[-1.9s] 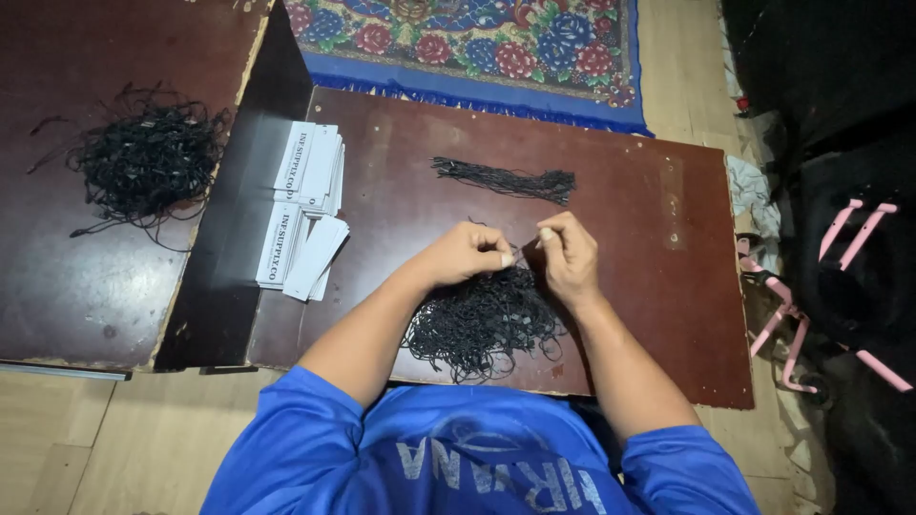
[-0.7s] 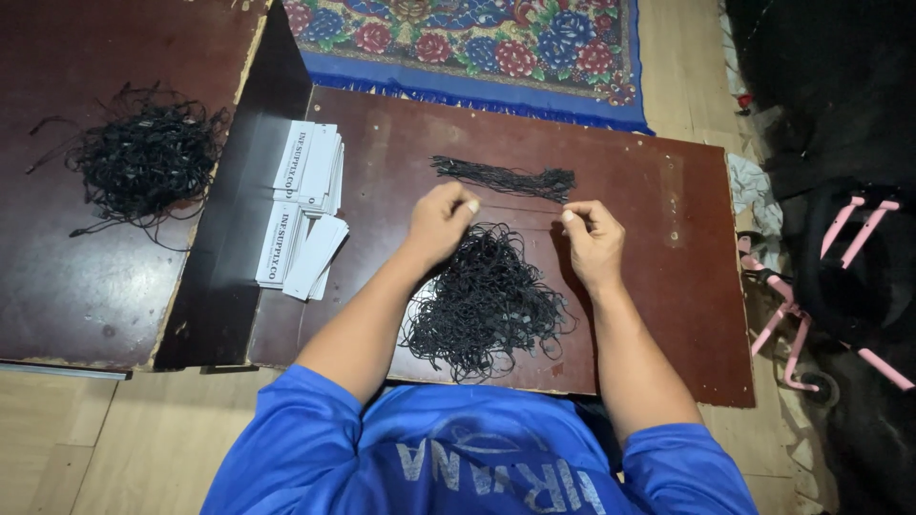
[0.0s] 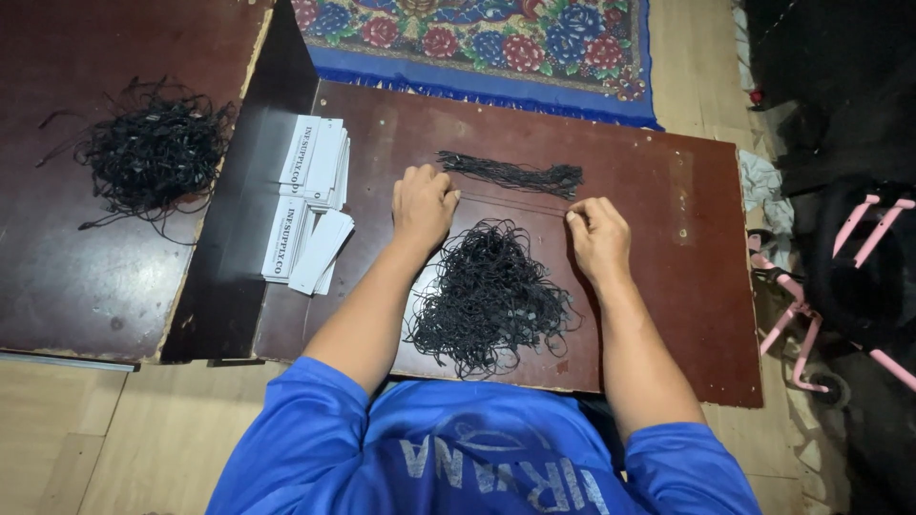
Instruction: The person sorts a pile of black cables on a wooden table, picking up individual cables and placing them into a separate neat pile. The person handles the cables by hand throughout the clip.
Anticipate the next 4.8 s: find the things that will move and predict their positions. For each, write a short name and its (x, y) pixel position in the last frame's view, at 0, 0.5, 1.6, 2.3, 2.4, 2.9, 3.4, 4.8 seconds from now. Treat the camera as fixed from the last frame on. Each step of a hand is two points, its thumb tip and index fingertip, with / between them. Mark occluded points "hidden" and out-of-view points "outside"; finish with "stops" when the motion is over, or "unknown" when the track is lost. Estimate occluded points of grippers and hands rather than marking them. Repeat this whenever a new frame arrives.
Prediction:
thin black cable: (512, 206) (513, 205) (515, 203) (512, 187) (511, 187) (512, 187) hidden hidden
left hand: (455, 195)/(447, 195) (456, 198)/(447, 197) (453, 207)/(455, 194) (455, 204)/(450, 179) (460, 205)/(451, 178) (462, 205)/(451, 175) (468, 202)/(470, 193) (530, 258)/(532, 217)
right hand: (571, 213)/(571, 210) (570, 218)/(570, 213) (583, 223)/(572, 221) (578, 219)/(571, 211) (577, 220)/(572, 210) (575, 221)/(573, 207) (544, 271)/(538, 259) (532, 260)/(527, 250)

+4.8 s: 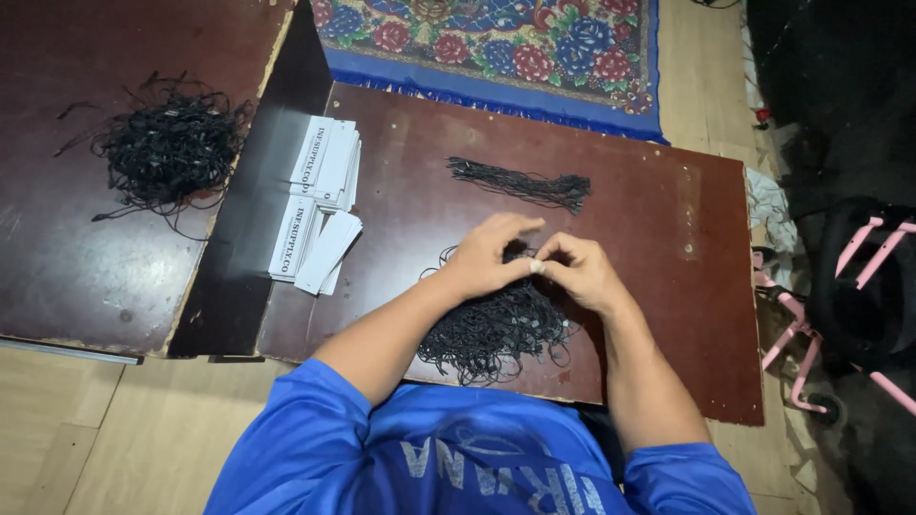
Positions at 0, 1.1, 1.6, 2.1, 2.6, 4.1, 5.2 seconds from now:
thin black cable: (534, 263) (547, 247) (543, 215) (520, 213) (515, 203) (515, 203) hidden
left hand: (538, 265)/(542, 225) (537, 265)/(541, 268) (502, 210)/(506, 215) (462, 197)/(456, 193) (436, 189)/(438, 187) (465, 219)/(457, 185) (489, 212)/(490, 199)
right hand: (539, 267)/(535, 257) (561, 234)/(556, 225) (585, 226)/(582, 218) (578, 227)/(577, 222) (601, 224)/(594, 214) (575, 234)/(574, 221) (558, 232)/(558, 221)

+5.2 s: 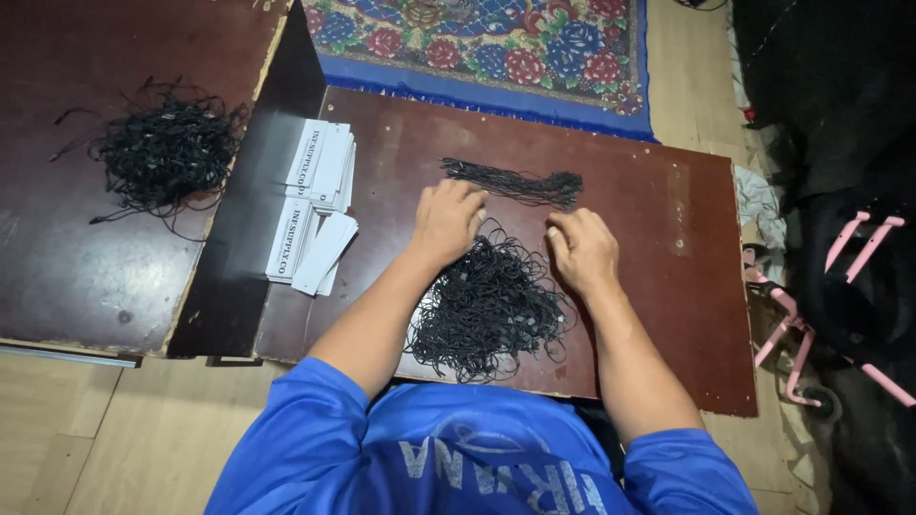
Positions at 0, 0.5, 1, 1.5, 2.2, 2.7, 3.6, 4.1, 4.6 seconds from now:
left hand: (483, 211)/(485, 199) (513, 236)/(507, 206) (508, 255)/(501, 242) (505, 248)/(500, 242) (505, 241)/(506, 234) (522, 270)/(519, 257) (523, 267)/(521, 253) (524, 266)/(522, 253) (514, 245)/(513, 242)
right hand: (552, 230)/(552, 219) (527, 240)/(531, 215) (521, 262)/(529, 263) (527, 268)/(532, 263) (529, 265)/(528, 260) (522, 264)/(522, 260) (526, 262)/(527, 252) (524, 260)/(526, 252) (526, 270)/(526, 269)

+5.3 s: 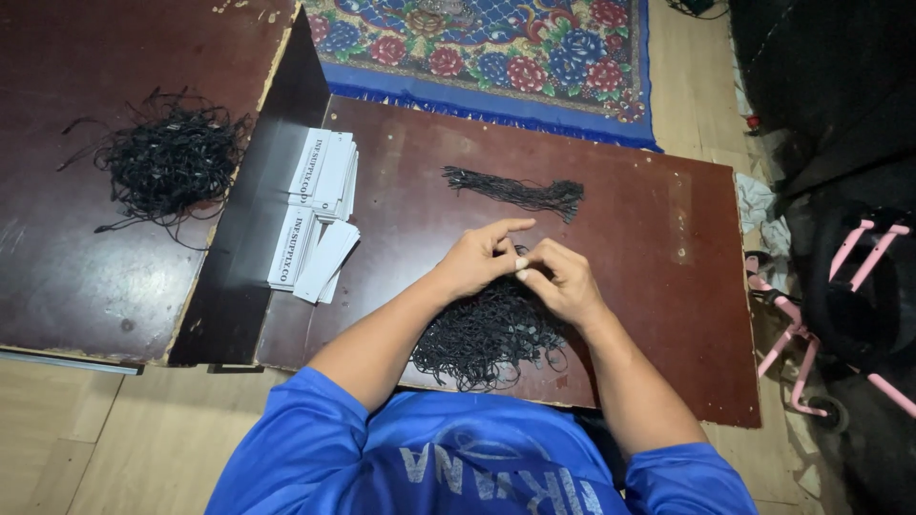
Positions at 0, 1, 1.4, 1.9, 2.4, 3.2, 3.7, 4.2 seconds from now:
thin black cable: (521, 260) (528, 242) (537, 260) (525, 216) (541, 237) (509, 220) (513, 218) (515, 212)
left hand: (520, 261)/(532, 225) (501, 233)/(501, 231) (530, 277)/(529, 276) (484, 206)/(488, 211) (509, 251)/(507, 260) (446, 203)/(447, 198) (455, 215)/(455, 219) (459, 210)/(461, 208)
right hand: (519, 268)/(520, 264) (556, 246)/(556, 242) (544, 249)/(541, 245) (573, 231)/(574, 225) (583, 226)/(583, 221) (577, 231)/(576, 225) (575, 241)/(567, 237) (571, 240)/(569, 227)

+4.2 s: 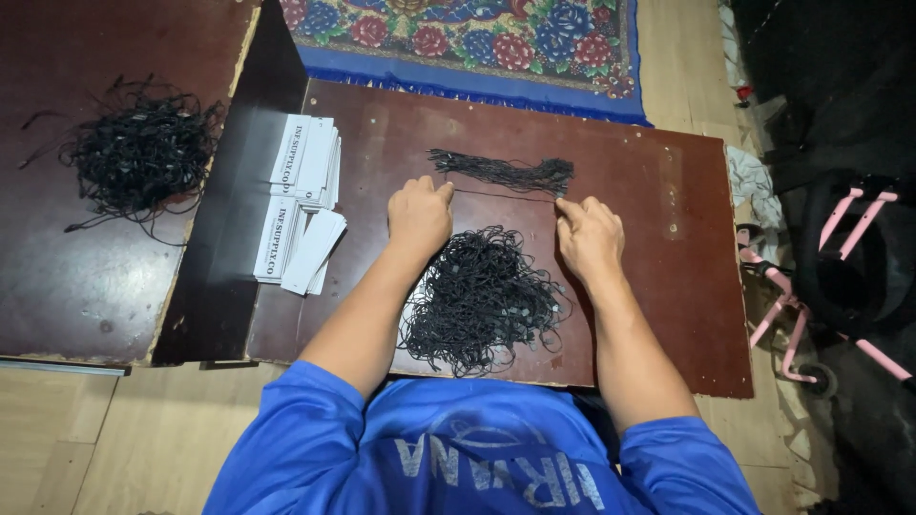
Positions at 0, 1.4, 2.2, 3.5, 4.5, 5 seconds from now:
left hand: (447, 196)/(449, 194) (471, 209)/(470, 196) (482, 194)/(471, 141) (472, 162)/(461, 158) (438, 154)/(419, 132) (504, 221)/(505, 208)
right hand: (562, 222)/(559, 209) (549, 222)/(550, 208) (533, 207)/(558, 150) (541, 183)/(541, 161) (535, 221)/(533, 218) (518, 255)/(528, 247)

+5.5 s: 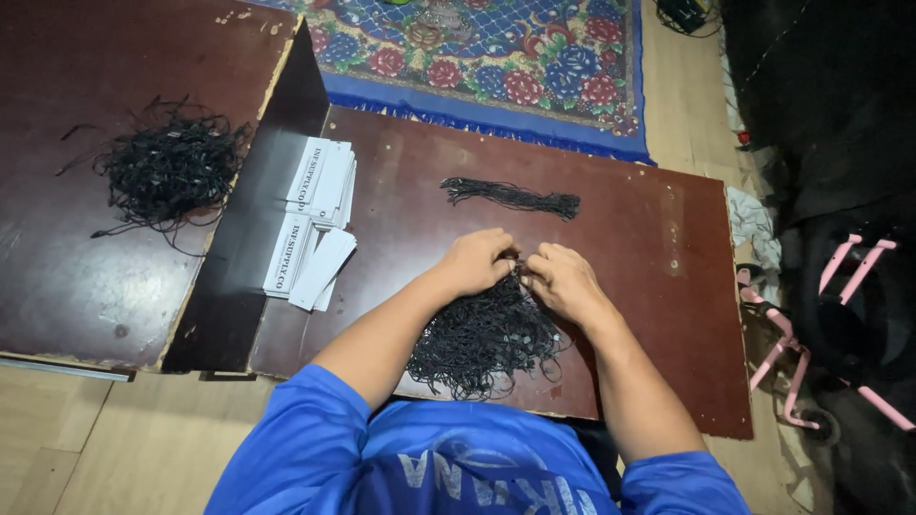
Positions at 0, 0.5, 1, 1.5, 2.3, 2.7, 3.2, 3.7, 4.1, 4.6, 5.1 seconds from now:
thin black cable: hidden (524, 260) (528, 263) (527, 258) (529, 257) (535, 260) (531, 260) (529, 260) (541, 268) (515, 228) (512, 226)
left hand: (514, 265)/(511, 255) (514, 261)/(511, 253) (526, 277)/(526, 260) (523, 259)/(522, 254) (529, 245)/(529, 234) (599, 333)/(628, 333) (502, 361)/(502, 411) (522, 230)/(527, 208) (536, 279)/(538, 277) (466, 215)/(460, 216) (446, 217)/(448, 212)
right hand: (523, 282)/(539, 278) (538, 269)/(536, 259) (533, 262)/(532, 254) (535, 261)/(534, 253) (533, 258)/(531, 258) (541, 249)/(542, 252) (537, 247)/(538, 252) (537, 256)/(533, 257) (549, 253)/(550, 250) (572, 243)/(571, 236) (592, 242)/(586, 233)

